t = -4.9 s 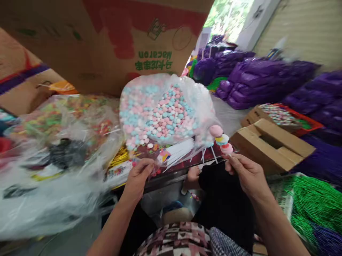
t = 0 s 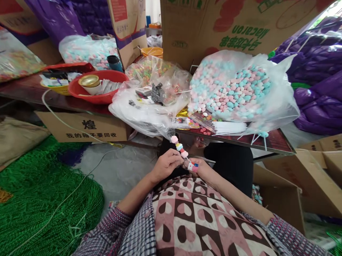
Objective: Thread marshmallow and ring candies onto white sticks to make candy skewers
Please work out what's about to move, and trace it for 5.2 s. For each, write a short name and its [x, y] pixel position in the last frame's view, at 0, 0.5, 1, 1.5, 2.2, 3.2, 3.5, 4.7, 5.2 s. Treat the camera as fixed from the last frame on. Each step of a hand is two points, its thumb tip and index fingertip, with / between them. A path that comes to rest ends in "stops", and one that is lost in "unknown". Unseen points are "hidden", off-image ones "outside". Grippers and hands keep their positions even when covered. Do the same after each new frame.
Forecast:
marshmallow candy skewer on a white stick: [180, 148] [173, 125] [206, 113] [235, 133] [226, 131] [220, 121] [234, 112] [211, 102] [209, 102]
clear candy wrapper with colorful print: [188, 165] [179, 143] [178, 127] [206, 125] [201, 124] [198, 116] stops
left hand: [181, 161]/[185, 161] [169, 139]/[173, 140] [170, 127]/[170, 129] [198, 126]/[194, 127] [195, 122]/[195, 124] [193, 113]/[191, 116] [194, 115]/[193, 117] [198, 120]/[198, 121] [196, 117]/[197, 119]
right hand: [183, 166]/[186, 166] [173, 145]/[177, 145] [213, 125]/[208, 127] [254, 147]/[243, 150] [245, 131]/[237, 135] [234, 126]/[228, 131] [236, 122]/[232, 124] [212, 112]/[210, 117] [213, 112]/[210, 116]

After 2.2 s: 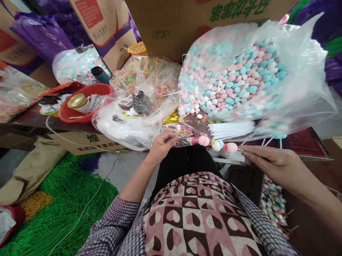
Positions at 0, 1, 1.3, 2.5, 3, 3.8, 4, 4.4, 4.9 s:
marshmallow candy skewer on a white stick: [219, 145] [214, 129] [231, 117] [198, 108] [195, 108] [218, 135] [215, 134] [213, 139] [213, 135]
clear candy wrapper with colorful print: [187, 139] [185, 127] [185, 128] stops
left hand: [179, 138]/[180, 139] [178, 124]/[178, 127] [180, 126]/[180, 128] [185, 132]/[186, 132] [183, 128]/[185, 129] stops
right hand: [242, 150]/[235, 149] [229, 138]/[225, 141] [232, 133]/[229, 133] [199, 123]/[199, 127] [199, 123]/[198, 126] [231, 142]/[227, 144] [229, 141]/[225, 141] [226, 143]/[225, 151] [226, 142]/[224, 144]

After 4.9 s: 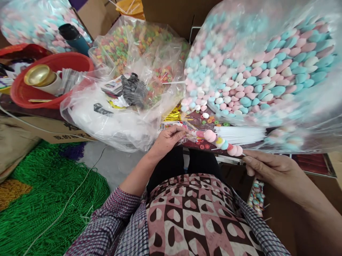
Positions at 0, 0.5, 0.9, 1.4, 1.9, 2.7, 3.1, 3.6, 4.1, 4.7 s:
marshmallow candy skewer on a white stick: [223, 144] [229, 138] [225, 141] [222, 149] [238, 134] [194, 127] [228, 119] [230, 142] [229, 148] [222, 150]
clear candy wrapper with colorful print: [193, 134] [193, 132] [196, 133] [193, 138] [195, 136] [201, 146] [196, 133] [199, 135] [202, 139] [198, 140]
left hand: [187, 132]/[188, 134] [186, 131]/[185, 132] [188, 131]/[186, 133] [190, 135]/[188, 137] [188, 134]/[186, 136] [196, 140]/[195, 143] [187, 133]/[185, 135] [192, 135]/[189, 138] [193, 138]/[192, 139] [195, 135]/[195, 137]
right hand: [242, 159]/[234, 156] [250, 154]/[244, 146] [251, 156]/[244, 149] [246, 159]/[238, 155] [248, 152]/[244, 150] [199, 142]/[200, 146] [231, 137]/[224, 142] [249, 156]/[246, 160] [249, 160]/[249, 170] [241, 157]/[236, 155]

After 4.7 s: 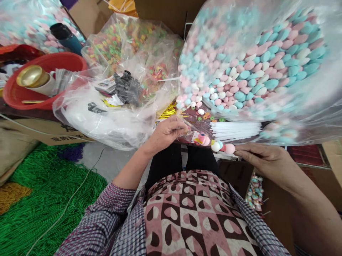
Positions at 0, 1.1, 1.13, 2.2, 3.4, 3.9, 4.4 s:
marshmallow candy skewer on a white stick: [217, 146] [208, 147] [208, 147] [202, 127] [187, 127] [183, 120] [180, 125]
clear candy wrapper with colorful print: [192, 136] [189, 139] [189, 140] [199, 108] [181, 101] [170, 101] [163, 100]
left hand: [189, 131]/[189, 133] [189, 132]/[190, 134] [189, 132]/[190, 134] [184, 117]/[196, 95] [182, 106]/[188, 104] [179, 107]/[185, 109] [165, 94]/[174, 95]
right hand: [235, 151]/[231, 150] [227, 153]/[224, 154] [226, 153]/[223, 154] [208, 140]/[206, 145] [195, 140]/[192, 141] [194, 141]/[190, 140] [195, 144]/[190, 143]

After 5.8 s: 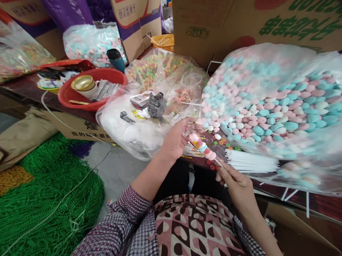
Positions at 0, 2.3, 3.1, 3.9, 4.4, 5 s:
marshmallow candy skewer on a white stick: [203, 148] [212, 142] [206, 150] [207, 150] [202, 144] [202, 147]
clear candy wrapper with colorful print: [188, 129] [202, 125] [192, 133] [197, 135] stops
left hand: [190, 118]/[195, 121] [218, 138]/[217, 145] [194, 128]/[204, 128] [213, 142]/[214, 148] [210, 143]/[211, 144] [211, 144]/[213, 148]
right hand: [219, 169]/[214, 162] [222, 169]/[216, 174] [223, 174]/[219, 169] [219, 171]/[214, 177] [215, 169]/[209, 168] [212, 170]/[207, 173]

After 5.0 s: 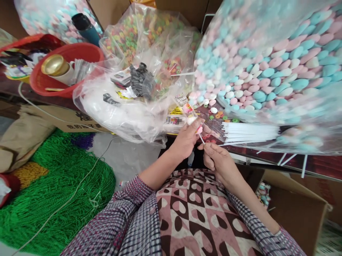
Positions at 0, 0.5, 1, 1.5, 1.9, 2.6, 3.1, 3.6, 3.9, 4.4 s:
marshmallow candy skewer on a white stick: [193, 121] [193, 127] [188, 119] [190, 112] [198, 118] [201, 120] [203, 120] [204, 123] [207, 125] [203, 124]
clear candy wrapper with colorful print: [187, 110] [188, 121] [183, 113] [187, 108] [198, 114] [201, 119] [203, 119] [204, 122] [208, 124] [203, 119]
left hand: [202, 116]/[204, 121] [191, 110]/[193, 115] [191, 109]/[195, 115] [202, 123]/[202, 120] [203, 129]/[203, 132] [202, 129]/[198, 133] [202, 130]/[204, 123] [203, 133]/[205, 122] [204, 135]/[200, 121] [207, 135]/[205, 137]
right hand: [204, 143]/[200, 148] [207, 142]/[206, 143] [199, 143]/[196, 144] [203, 140]/[198, 141] [209, 126]/[205, 123] [206, 130]/[204, 132] [207, 134]/[205, 129] [209, 134]/[206, 134] [208, 140]/[205, 142] [209, 137]/[208, 134]

